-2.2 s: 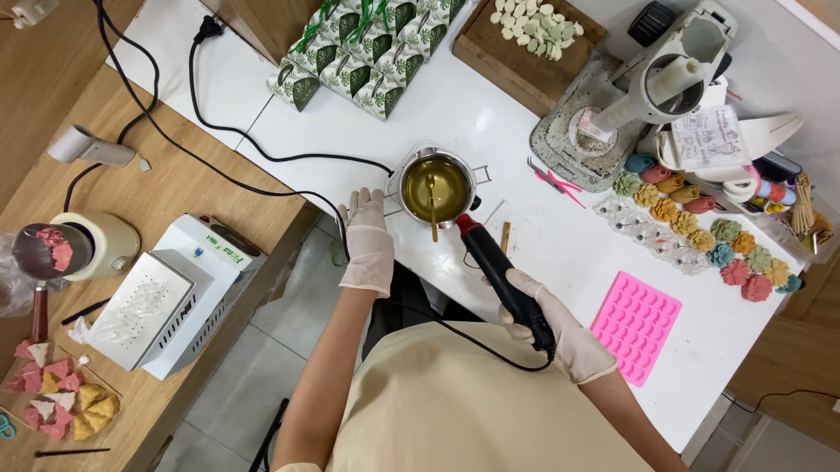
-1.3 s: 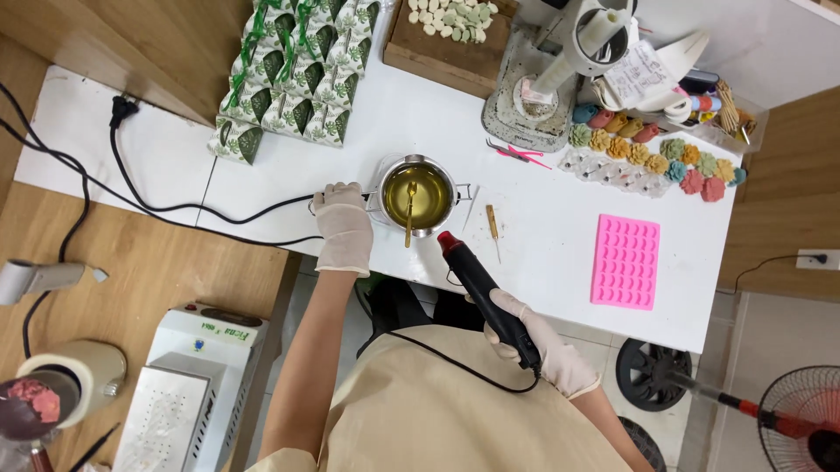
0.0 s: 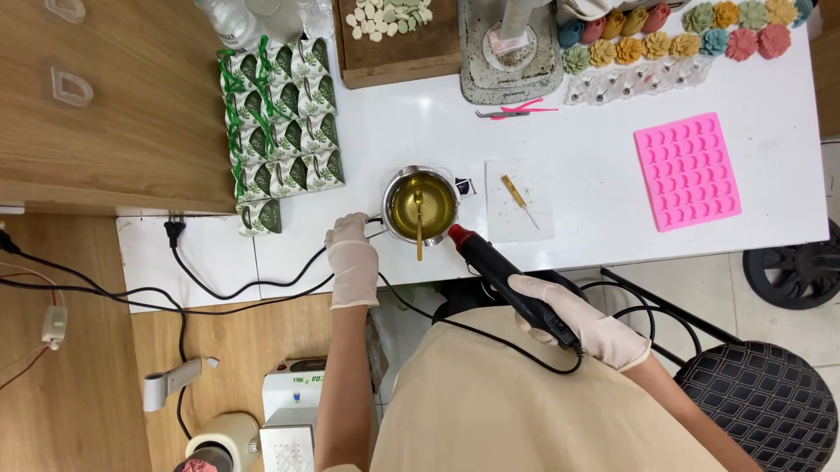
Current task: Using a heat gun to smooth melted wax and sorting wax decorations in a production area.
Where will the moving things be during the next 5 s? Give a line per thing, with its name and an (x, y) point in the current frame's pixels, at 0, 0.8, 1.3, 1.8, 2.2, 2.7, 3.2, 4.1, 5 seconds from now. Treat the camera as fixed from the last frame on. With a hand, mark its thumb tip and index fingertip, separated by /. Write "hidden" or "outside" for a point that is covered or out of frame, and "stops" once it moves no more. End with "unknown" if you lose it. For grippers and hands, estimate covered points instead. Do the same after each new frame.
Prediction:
left hand: (358, 244)/(364, 219) (358, 235)/(366, 214) (357, 236)/(369, 214) (359, 237)/(371, 221) (365, 228)/(373, 218) (359, 228)/(371, 212) (358, 222)/(373, 205) stops
right hand: (514, 277)/(500, 298) (517, 276)/(507, 295) (520, 275)/(520, 298) (520, 284)/(499, 301) (521, 288)/(506, 306) (524, 280)/(508, 297) (526, 285)/(518, 307) (523, 288)/(507, 307) (523, 289)/(510, 307)

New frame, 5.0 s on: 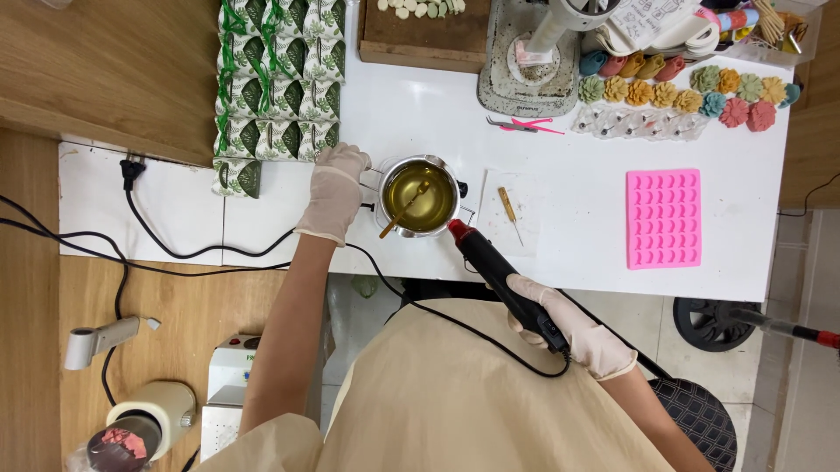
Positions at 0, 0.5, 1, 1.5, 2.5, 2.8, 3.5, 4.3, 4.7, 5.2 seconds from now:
left hand: (345, 183)/(363, 172) (353, 180)/(363, 169) (353, 185)/(363, 169) (359, 170)/(370, 164) (363, 179)/(372, 159) (358, 163)/(372, 157) (367, 153)/(379, 146) (375, 136)/(381, 138) stops
right hand: (513, 280)/(496, 296) (510, 281)/(491, 296) (511, 281)/(489, 296) (521, 269)/(498, 284) (523, 264)/(496, 280) (524, 263)/(497, 280) (526, 260)/(498, 275) (515, 256)/(510, 279) stops

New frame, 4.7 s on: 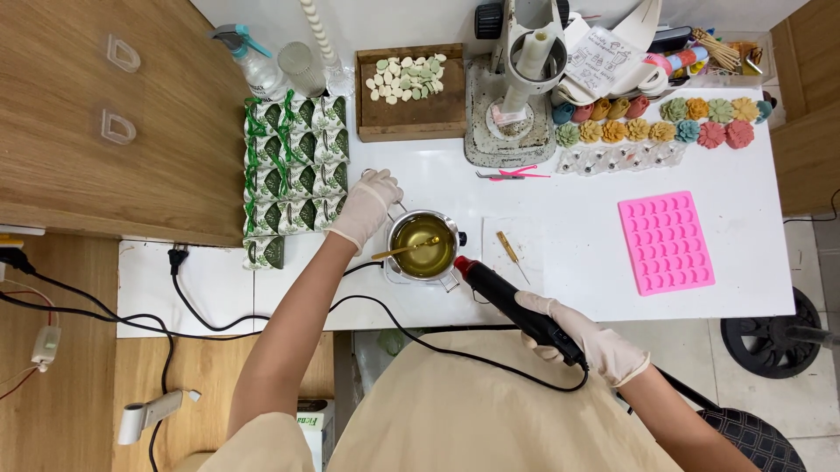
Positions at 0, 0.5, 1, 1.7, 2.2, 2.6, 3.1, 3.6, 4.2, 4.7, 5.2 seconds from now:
black heat gun with red nozzle: (518, 308) (516, 306) (516, 303) (513, 300) (508, 312) (502, 317) (503, 319) (510, 307) (513, 288) (455, 261) (441, 258)
left hand: (387, 202)/(392, 203) (390, 200)/(394, 204) (392, 194)/(398, 198) (390, 199)/(397, 201) (396, 195)/(398, 199) (394, 192)/(398, 197) (390, 191)/(397, 193) (392, 191)/(399, 194) (379, 200)/(388, 205) (355, 216)/(368, 214) (346, 220)/(362, 215)
right hand: (520, 293)/(518, 318) (518, 292)/(522, 317) (517, 290)/(519, 313) (514, 285)/(507, 307) (510, 298)/(497, 323) (505, 304)/(499, 328) (505, 304)/(487, 328) (515, 292)/(496, 313) (519, 273)/(495, 292) (459, 246)/(447, 271) (443, 239)/(427, 267)

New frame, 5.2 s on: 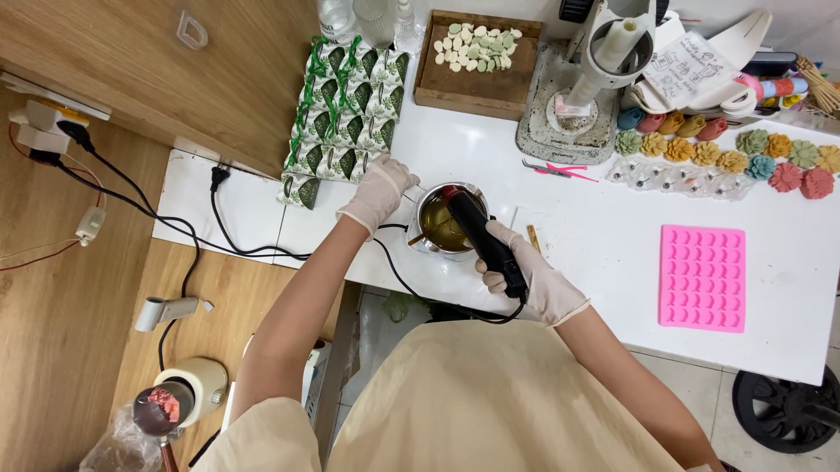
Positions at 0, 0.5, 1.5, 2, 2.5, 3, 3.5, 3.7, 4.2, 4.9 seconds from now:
black heat gun with red nozzle: (486, 240) (472, 249) (479, 240) (465, 250) (477, 244) (469, 252) (470, 248) (475, 246) (467, 251) (472, 252)
left hand: (396, 184)/(412, 183) (396, 185)/(411, 183) (395, 185)/(409, 183) (392, 185)/(408, 183) (391, 186)/(407, 184) (385, 185)/(406, 174) (383, 186)/(403, 180) (387, 192)/(402, 188) (376, 207)/(395, 199) (381, 218)/(395, 181)
right hand: (493, 221)/(470, 246) (476, 231)/(456, 256) (485, 221)/(467, 245) (469, 234)/(461, 262) (481, 228)/(465, 251) (472, 236)/(469, 263) (475, 232)/(463, 256) (479, 228)/(464, 251) (471, 233)/(465, 261) (476, 236)/(458, 259)

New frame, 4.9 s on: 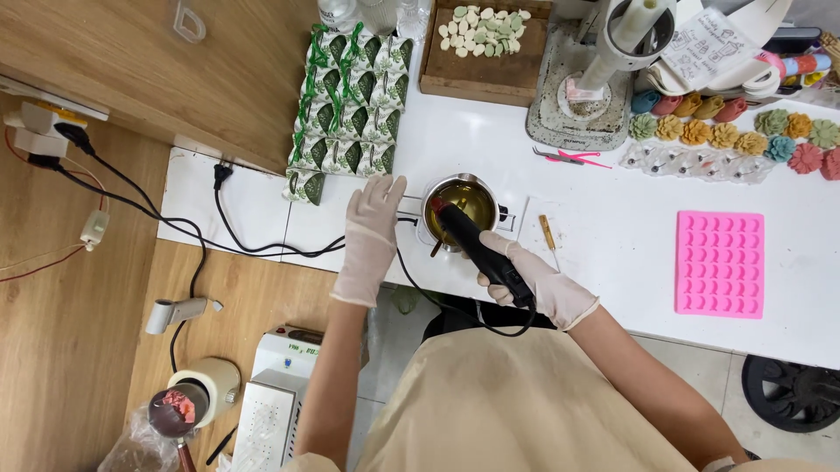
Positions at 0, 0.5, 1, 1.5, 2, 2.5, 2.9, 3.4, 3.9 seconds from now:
black heat gun with red nozzle: (480, 250) (483, 259) (485, 258) (473, 306) (419, 335) (270, 328) (298, 298) (271, 339) (269, 309)
left hand: (386, 215)/(401, 177) (416, 282)/(421, 255) (420, 283)/(425, 257) (458, 300)/(467, 295) (439, 331)/(442, 314) (276, 316)/(277, 319) (312, 293)/(305, 288) (282, 333)/(266, 334) (268, 296)/(274, 310)
right hand: (485, 233)/(466, 257) (488, 238)/(478, 266) (489, 241)/(476, 265) (475, 330)/(463, 320) (420, 431)/(416, 344) (417, 383)/(412, 352) (489, 378)/(482, 357) (525, 389)/(517, 374) (575, 374)/(562, 361)

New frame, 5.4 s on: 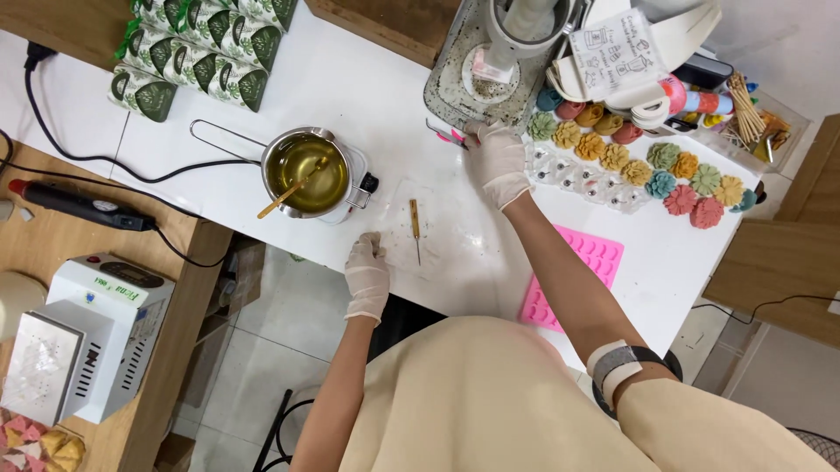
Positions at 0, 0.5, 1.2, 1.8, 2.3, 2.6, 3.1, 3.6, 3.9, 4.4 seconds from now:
pink plastic tweezers: (454, 139) (446, 138) (476, 141) (468, 138) (467, 142) (478, 111) (486, 90) stops
curved metal tweezers: (441, 131) (437, 129) (437, 147) (437, 147) (437, 147) (437, 147) (437, 147) (439, 141) (486, 90) (490, 94)
left hand: (375, 252)/(377, 238) (365, 266)/(363, 255) (365, 268)/(364, 255) (366, 269)/(366, 257) (365, 268)/(365, 255) (366, 270)/(365, 257) (366, 269)/(365, 256) (363, 271)/(362, 261) (364, 270)/(359, 260) (369, 273)/(365, 264)
right hand: (467, 139)/(467, 132) (449, 140)/(455, 135) (479, 119)/(481, 118) (471, 143)/(484, 137) (475, 149)/(487, 152) (490, 121)/(502, 120) (471, 130)/(479, 132) (461, 148)/(463, 146) (496, 116)/(496, 110) (492, 111)/(496, 107)

